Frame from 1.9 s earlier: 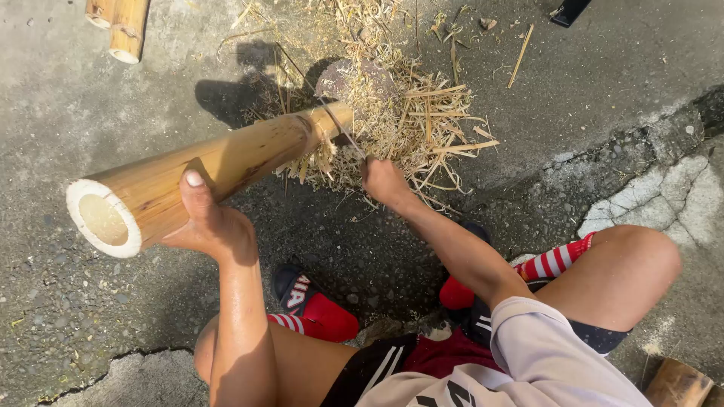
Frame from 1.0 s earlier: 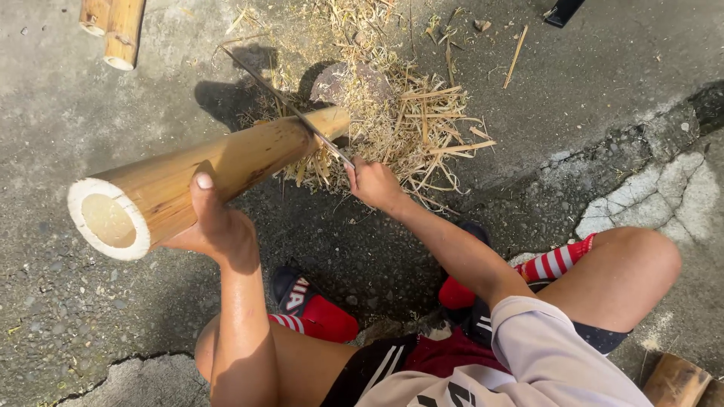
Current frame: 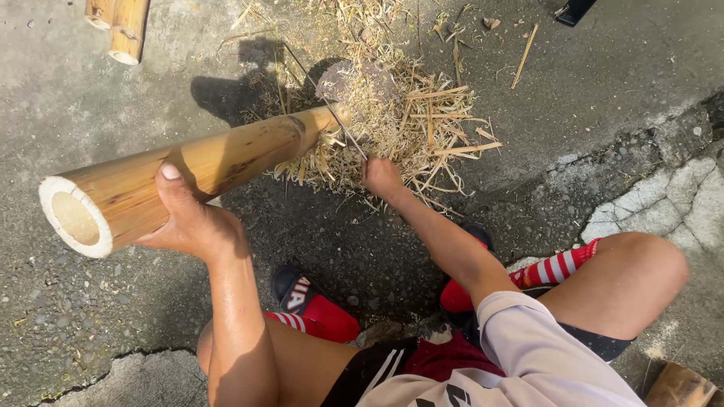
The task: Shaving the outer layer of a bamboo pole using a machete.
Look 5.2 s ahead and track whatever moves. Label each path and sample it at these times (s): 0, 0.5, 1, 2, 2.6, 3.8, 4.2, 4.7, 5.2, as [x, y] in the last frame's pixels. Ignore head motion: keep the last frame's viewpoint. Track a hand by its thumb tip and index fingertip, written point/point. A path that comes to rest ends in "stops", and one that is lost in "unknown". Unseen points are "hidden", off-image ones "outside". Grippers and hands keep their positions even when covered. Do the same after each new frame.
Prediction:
thick bamboo pole: [195, 168] [197, 172] [194, 169] [204, 170] [196, 173] [208, 175] stops
machete: [334, 116] [342, 119] [340, 118] [343, 122] [329, 121] [314, 122] [330, 120] [328, 125] [331, 129]
left hand: [166, 172]/[111, 188] [175, 174]/[117, 180] [179, 172]/[125, 178] [194, 183]/[140, 181] [175, 182]/[132, 187] [205, 196]/[150, 173] [214, 201]/[156, 177] [207, 197]/[155, 175] [206, 193]/[150, 176]

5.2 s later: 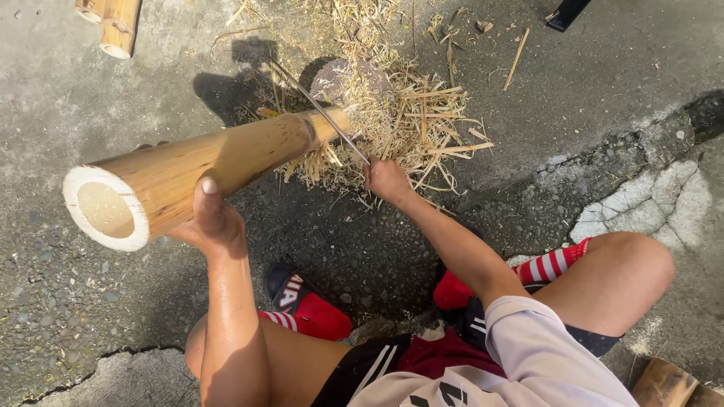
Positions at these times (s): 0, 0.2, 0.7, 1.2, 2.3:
thick bamboo pole: [206, 167] [205, 167] [201, 168] [196, 169] [336, 135]
machete: [330, 121] [349, 117] [347, 117] [353, 121] [422, 115]
left hand: [204, 184]/[144, 164] [205, 187]/[147, 164] [200, 181]/[129, 171] [202, 190]/[161, 163] [389, 150]/[292, 96]
right hand: [365, 164]/[371, 166] [375, 161]/[382, 163] [371, 161]/[380, 167] [376, 165]/[383, 171] [377, 196]/[395, 121]

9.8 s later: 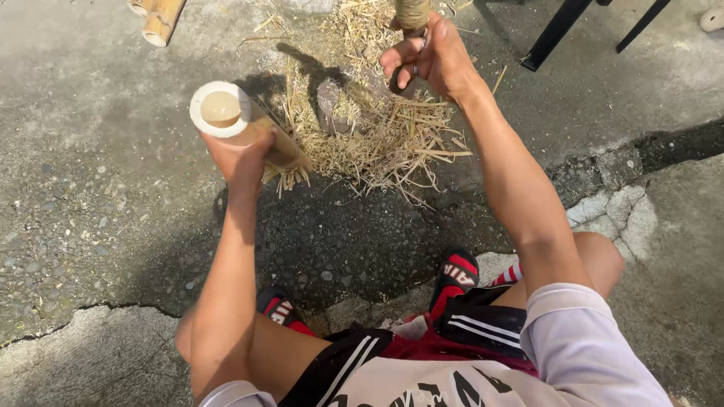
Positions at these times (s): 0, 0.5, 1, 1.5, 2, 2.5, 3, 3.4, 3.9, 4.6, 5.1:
thick bamboo pole: [251, 131] [251, 135] [251, 139] [260, 135] [221, 133] [277, 109] [284, 114] [262, 139] [263, 151] [259, 147] [256, 148]
machete: [407, 45] [427, 51] [397, 27] [389, 59] [407, 112] [405, 187] [399, 209] [384, 164] [331, 135] [343, 125] [336, 132]
round brownish stone: [350, 107] [350, 107] [350, 107] [350, 107] [366, 143] [361, 160] [372, 123] stops
left hand: [263, 138]/[207, 112] [272, 146]/[223, 118] [278, 145]/[227, 116] [285, 141]/[231, 111] [232, 127]/[166, 99] [281, 109]/[214, 78] [270, 102]/[212, 84] [240, 134]/[196, 111] [243, 141]/[194, 131] [247, 144]/[197, 135] [241, 147]/[199, 141]
right hand: [426, 32]/[394, 27] outside outside [400, 9]/[399, 12] [418, 67]/[420, 64] [413, 219]/[422, 189] [414, 236]/[399, 235] [395, 237]/[396, 220] [371, 187]/[371, 180] [370, 178]/[375, 184] [367, 179]/[373, 186]

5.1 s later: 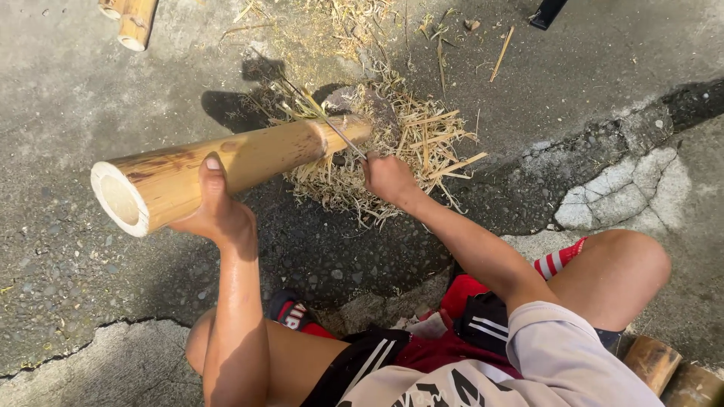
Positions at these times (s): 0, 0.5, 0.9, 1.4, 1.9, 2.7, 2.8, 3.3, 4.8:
machete: [326, 119] [316, 123] [319, 131] [323, 128] [316, 127] [308, 119] [308, 125] [316, 131] [306, 131]
left hand: [211, 169]/[166, 165] [205, 169]/[162, 162] [203, 172]/[157, 167] [205, 168]/[161, 163] [200, 164]/[151, 167] [199, 166]/[157, 170] [202, 167]/[160, 169] [208, 167]/[173, 165] [200, 162]/[164, 167]

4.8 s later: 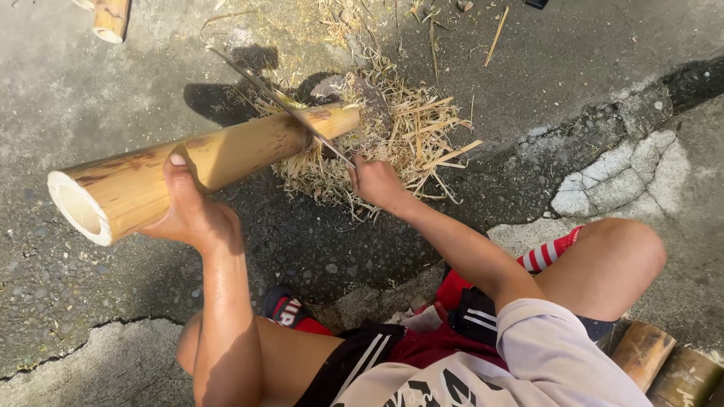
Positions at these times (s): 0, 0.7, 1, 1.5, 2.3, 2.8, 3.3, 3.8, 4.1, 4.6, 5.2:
machete: [296, 115] [365, 122] [301, 117] [308, 113] [293, 112] [358, 121] [358, 121] [347, 118] [371, 124] [319, 124] [354, 122]
left hand: [176, 158]/[139, 162] [178, 160]/[139, 164] [179, 160]/[138, 163] [176, 158]/[137, 164] [177, 157]/[127, 166] [176, 156]/[127, 163] [174, 159]/[122, 169] [179, 156]/[125, 163] [181, 153]/[125, 160] [185, 155]/[134, 154] [183, 153]/[134, 155]
right hand: [357, 163]/[364, 166] [389, 161]/[395, 166] [357, 164]/[364, 169] [357, 169]/[363, 168] [351, 163]/[358, 165] [374, 159]/[380, 163] [372, 155]/[379, 159] [370, 161]/[378, 166] [382, 165]/[388, 168] [361, 160]/[367, 166] [375, 158]/[382, 162]

